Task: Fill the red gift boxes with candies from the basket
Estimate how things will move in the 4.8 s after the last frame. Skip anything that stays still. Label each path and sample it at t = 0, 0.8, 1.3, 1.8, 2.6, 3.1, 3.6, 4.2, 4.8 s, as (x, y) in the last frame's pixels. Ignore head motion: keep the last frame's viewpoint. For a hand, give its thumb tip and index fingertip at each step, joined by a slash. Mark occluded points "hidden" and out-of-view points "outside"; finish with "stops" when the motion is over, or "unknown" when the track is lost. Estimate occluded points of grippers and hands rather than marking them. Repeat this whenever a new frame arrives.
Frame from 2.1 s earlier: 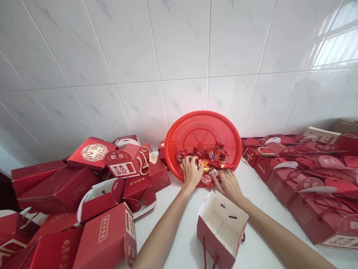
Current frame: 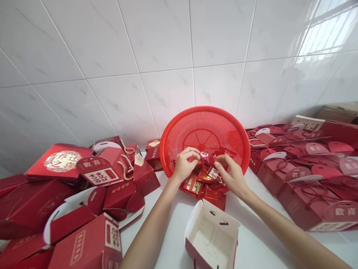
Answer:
red plastic mesh basket: (205, 148) (204, 148) (202, 148) (199, 154) (197, 162) stops
open red gift box with white interior: (212, 236) (212, 236) (212, 236) (212, 236) outside (239, 251) (250, 224) (207, 256) (207, 256)
flat red candy packet: (215, 198) (215, 198) (208, 196) (227, 216) (246, 224) (215, 171) (214, 167) hidden hidden
left hand: (197, 159)/(200, 161) (206, 159)/(205, 152) (212, 184)/(212, 168) (208, 193)/(211, 174) (205, 251)/outside unknown
right hand: (216, 162)/(215, 161) (219, 159)/(218, 154) (215, 200)/(211, 195) (231, 193)/(226, 194) (248, 222)/(238, 220) (233, 179)/(214, 169) (236, 194)/(236, 201) (214, 218)/(208, 212) (209, 180)/(200, 176)

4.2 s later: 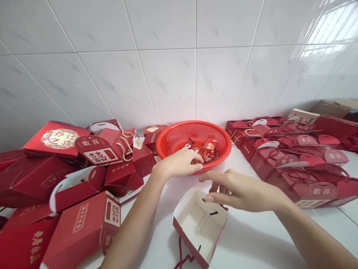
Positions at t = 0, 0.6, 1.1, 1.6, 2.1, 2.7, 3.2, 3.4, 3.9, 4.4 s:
red plastic mesh basket: (194, 146) (194, 146) (196, 146) (199, 147) (200, 143) stops
small dark red candy with white label: hidden (197, 163) (196, 166) (198, 168) (196, 157) (194, 152) (196, 149) (198, 153) (200, 152) (200, 149)
left hand: (201, 165)/(201, 173) (192, 168)/(194, 162) (193, 174)/(195, 165) (195, 175)/(198, 167) (194, 162)/(194, 160) (192, 158)/(195, 153) (196, 156)/(198, 148) (193, 157)/(199, 146) (196, 163)/(199, 145) (199, 168)/(197, 142)
right hand: (208, 193)/(203, 188) (205, 164)/(197, 160) (203, 169)/(197, 161) (206, 169)/(202, 165) (205, 166)/(204, 163) (208, 161)/(202, 160) (201, 166)/(200, 165) (201, 161)/(203, 166) (207, 152)/(210, 158) (206, 149)/(211, 156)

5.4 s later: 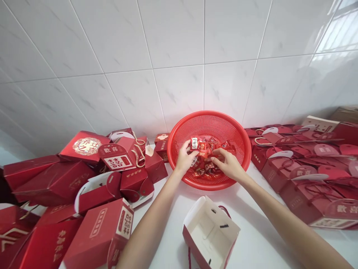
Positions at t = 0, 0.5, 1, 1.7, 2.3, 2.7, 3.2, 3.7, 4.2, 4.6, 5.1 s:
small dark red candy with white label: (194, 143) (209, 154) hidden hidden hidden hidden hidden hidden hidden hidden hidden
small red and silver wrapped candy: hidden hidden hidden hidden hidden hidden hidden (193, 158) (195, 153) (194, 152) (192, 150)
left hand: (199, 150)/(197, 140) (203, 156)/(207, 145) (202, 158)/(207, 153) (202, 163)/(207, 151) (207, 159)/(210, 155) (192, 154)/(195, 154) (199, 186)/(199, 170) (194, 164)/(200, 157) (201, 155)/(204, 147) (199, 155)/(203, 145) (198, 153)/(201, 143)
right hand: (211, 157)/(210, 154) (212, 157)/(214, 161) (210, 169)/(210, 168) (215, 160)/(211, 156) (210, 158)/(207, 152) (207, 171)/(214, 176) (213, 193)/(214, 188) (209, 163)/(211, 163) (210, 151)/(212, 154) (212, 147)/(214, 152) (212, 151)/(214, 155)

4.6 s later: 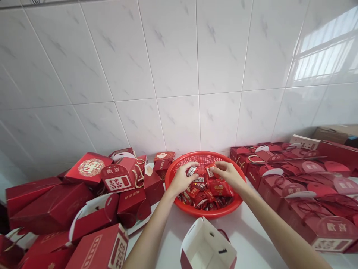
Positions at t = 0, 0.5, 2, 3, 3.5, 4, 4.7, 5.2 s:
small red and silver wrapped candy: (192, 171) (191, 169) (203, 176) (205, 177) (204, 176) (208, 175) stops
left hand: (197, 175)/(201, 164) (196, 173)/(199, 163) (203, 180)/(206, 174) (205, 176)/(204, 174) (207, 177)/(206, 174) (208, 175)/(207, 172) stops
right hand: (209, 167)/(211, 171) (209, 170)/(211, 175) (206, 175)/(206, 178) (206, 173)/(209, 177) (205, 177)/(206, 177) (208, 172)/(211, 173) stops

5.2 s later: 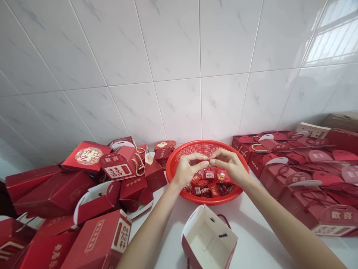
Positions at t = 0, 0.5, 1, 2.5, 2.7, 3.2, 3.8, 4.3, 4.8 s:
red plastic mesh basket: (208, 172) (208, 172) (208, 172) (208, 172) (208, 172) (208, 172) (210, 173) (209, 177) (209, 159)
left hand: (210, 163)/(209, 160) (208, 159)/(206, 156) (207, 159)/(207, 157) (213, 204)/(205, 175) (213, 204)/(204, 176) (214, 201)/(205, 179) (215, 210)/(205, 178) (215, 206)/(201, 174) (209, 178)/(202, 156)
right hand: (210, 160)/(212, 161) (212, 159)/(214, 160) (210, 160)/(211, 159) (212, 191)/(205, 184) (212, 193)/(202, 184) (211, 193)/(203, 179) (213, 195)/(206, 185) (215, 193)/(202, 174) (213, 172)/(203, 158)

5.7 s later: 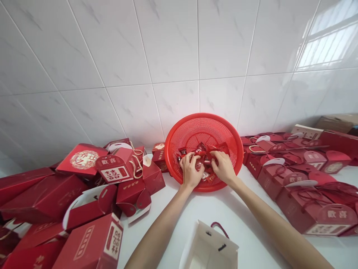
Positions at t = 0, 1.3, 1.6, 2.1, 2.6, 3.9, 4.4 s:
left hand: (200, 164)/(201, 159) (210, 174)/(202, 170) (208, 176)/(201, 174) (208, 178)/(202, 175) (212, 182)/(207, 176) (212, 183)/(205, 157) (205, 170)/(199, 153)
right hand: (213, 159)/(208, 155) (209, 181)/(204, 168) (214, 166)/(210, 166) (214, 141)/(209, 138) (207, 164)/(205, 155) (211, 176)/(205, 155) (209, 174)/(205, 157)

